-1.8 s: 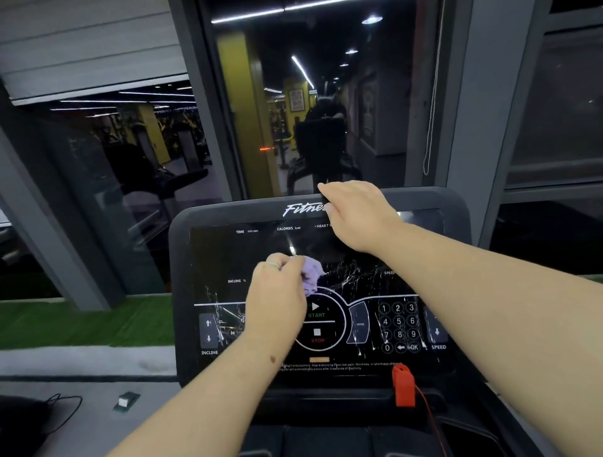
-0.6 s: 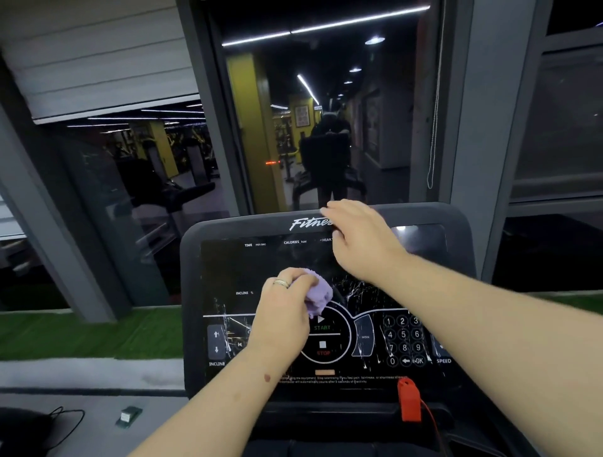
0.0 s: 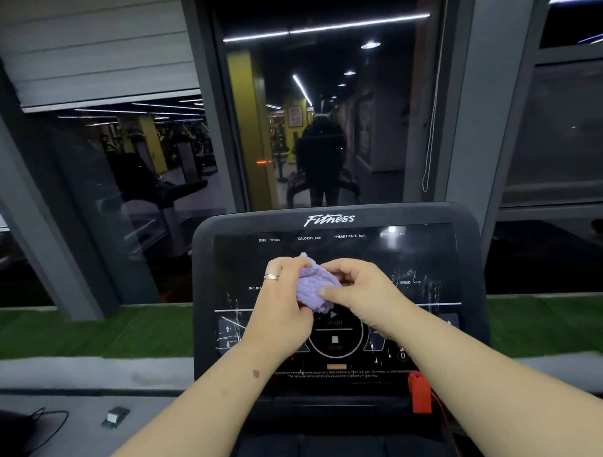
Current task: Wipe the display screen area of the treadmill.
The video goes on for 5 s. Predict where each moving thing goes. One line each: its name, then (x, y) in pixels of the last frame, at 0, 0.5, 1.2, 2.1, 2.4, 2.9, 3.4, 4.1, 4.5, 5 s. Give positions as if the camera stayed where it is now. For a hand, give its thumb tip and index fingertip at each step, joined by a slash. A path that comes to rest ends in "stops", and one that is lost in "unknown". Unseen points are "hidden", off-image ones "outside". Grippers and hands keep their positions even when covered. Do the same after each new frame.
purple cleaning cloth: (316, 285) (347, 276) (346, 290) (333, 294) (343, 287) (378, 274) (368, 305) (386, 302) (421, 280) (397, 300)
left hand: (308, 303)/(314, 270) (298, 295)/(316, 258) (311, 265)/(331, 207) (314, 264)/(332, 208) (313, 264)/(331, 209) (323, 272)/(332, 207) (326, 274)/(335, 207) (360, 284)/(360, 209) (360, 284)/(360, 209) (351, 278)/(361, 210)
right hand: (326, 294)/(315, 275) (356, 288)/(351, 242) (359, 313)/(347, 299) (341, 309)/(326, 293) (354, 305)/(336, 290) (393, 278)/(378, 278) (383, 323)/(361, 306) (409, 315)/(387, 300) (439, 298)/(418, 284) (414, 322)/(401, 293)

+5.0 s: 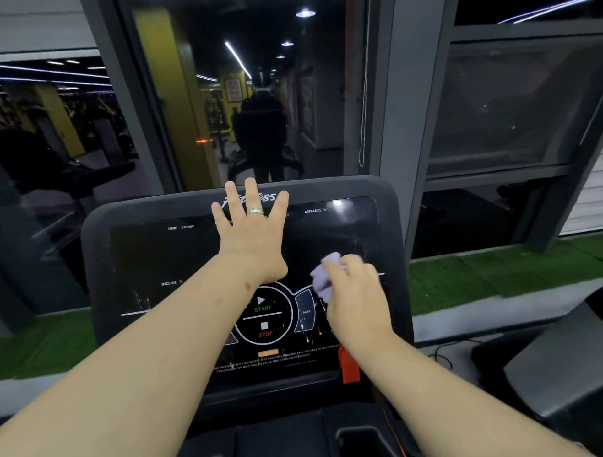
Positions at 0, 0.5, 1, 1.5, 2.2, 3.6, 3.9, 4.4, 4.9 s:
purple cleaning cloth: (324, 277) (361, 270) (318, 292) (337, 282) (295, 278) (214, 307) (187, 301) (180, 260) (148, 297)
left hand: (276, 260)/(281, 187) (281, 263)/(280, 187) (285, 265)/(280, 187) (254, 255)/(258, 186) (245, 251)/(230, 184) (189, 259)/(161, 187) (162, 254)/(148, 187) (155, 253)/(145, 190) (134, 258)/(137, 213)
right hand: (341, 297)/(328, 270) (379, 283)/(362, 264) (335, 306)/(320, 279) (354, 291)/(333, 278) (310, 289)/(293, 276) (225, 318)/(215, 300) (200, 313)/(182, 301) (190, 263)/(180, 264) (168, 301)/(152, 299)

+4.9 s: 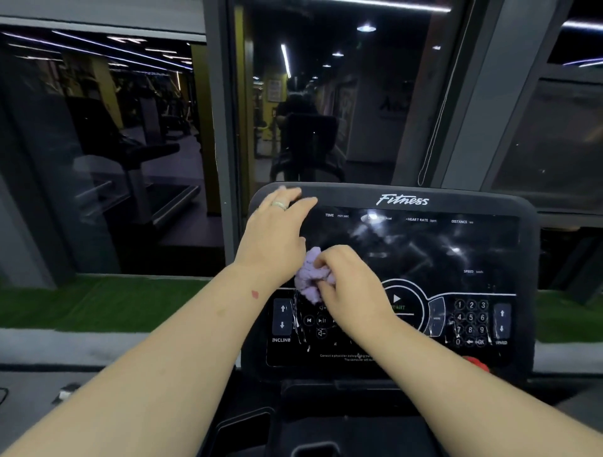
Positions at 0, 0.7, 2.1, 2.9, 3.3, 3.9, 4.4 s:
purple cleaning cloth: (310, 275) (332, 278) (292, 272) (297, 288) (318, 303) (317, 300) (341, 310)
left hand: (299, 236)/(312, 195) (325, 284)/(333, 267) (276, 276)/(288, 279) (282, 304)/(295, 296) (304, 318)/(316, 312) (301, 308)/(308, 299) (332, 322)/(335, 314)
right hand: (327, 282)/(317, 278) (331, 199)/(335, 201) (335, 206)/(331, 190) (337, 214)/(331, 188) stops

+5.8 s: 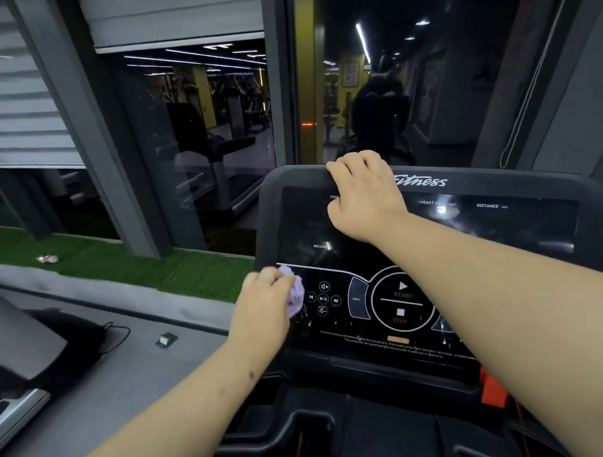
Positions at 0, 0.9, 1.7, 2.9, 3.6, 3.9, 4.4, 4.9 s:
purple cleaning cloth: (294, 290) (293, 296) (316, 320) (335, 317) (331, 322) (302, 286) (298, 237) (319, 286)
left hand: (277, 304)/(289, 295) (279, 302)/(290, 298) (299, 326)/(310, 317) (317, 321)/(329, 319) (314, 323)/(324, 322) (283, 292)/(295, 291) (280, 235)/(293, 235) (301, 291)/(311, 290)

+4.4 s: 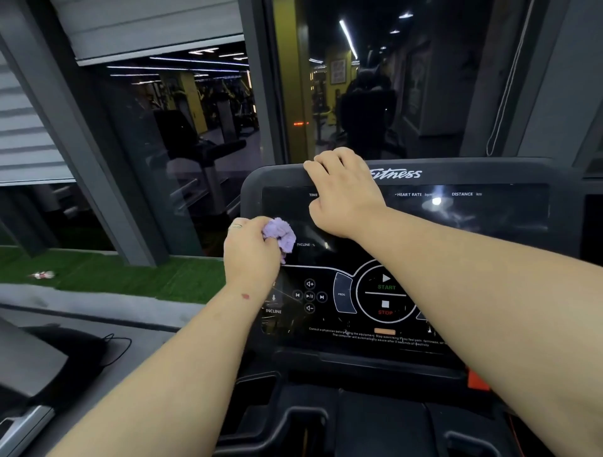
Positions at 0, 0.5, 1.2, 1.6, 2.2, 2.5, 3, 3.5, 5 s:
purple cleaning cloth: (280, 236) (305, 283) (320, 325) (338, 332) (362, 333) (346, 331) (364, 336) (335, 326) (367, 289)
left hand: (262, 236)/(275, 235) (287, 290)/(297, 288) (302, 334)/(316, 324) (326, 341)/(335, 333) (348, 360)/(357, 341) (340, 363)/(346, 344) (346, 352)/(358, 344) (315, 334)/(330, 325) (313, 300)/(325, 240)
right hand: (321, 198)/(316, 169) (322, 197)/(317, 168) (320, 197)/(314, 167) (318, 197)/(314, 167) (319, 199)/(315, 167) (320, 198)/(315, 170) (321, 198)/(315, 169) (322, 199)/(316, 170) (385, 306)/(377, 289)

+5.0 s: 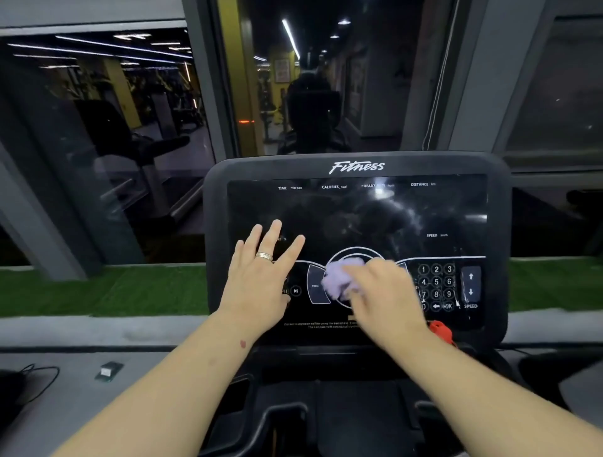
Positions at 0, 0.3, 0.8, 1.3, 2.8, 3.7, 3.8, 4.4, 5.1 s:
purple cleaning cloth: (340, 279) (339, 286) (384, 266) (297, 292) (355, 289) (394, 284) (354, 308) (384, 278) (393, 288)
left hand: (287, 295)/(297, 233) (286, 292)/(297, 231) (282, 289)/(299, 229) (285, 291)/(293, 229) (282, 292)/(290, 229) (306, 290)/(320, 226) (305, 289)/(324, 224) (325, 293)/(346, 228) (324, 295)/(361, 231)
right hand: (359, 293)/(349, 278) (358, 298)/(347, 283) (395, 279)/(393, 264) (310, 301)/(300, 296) (376, 299)/(358, 289) (408, 300)/(393, 284) (368, 322)/(354, 319) (398, 294)/(382, 288) (409, 302)/(393, 299)

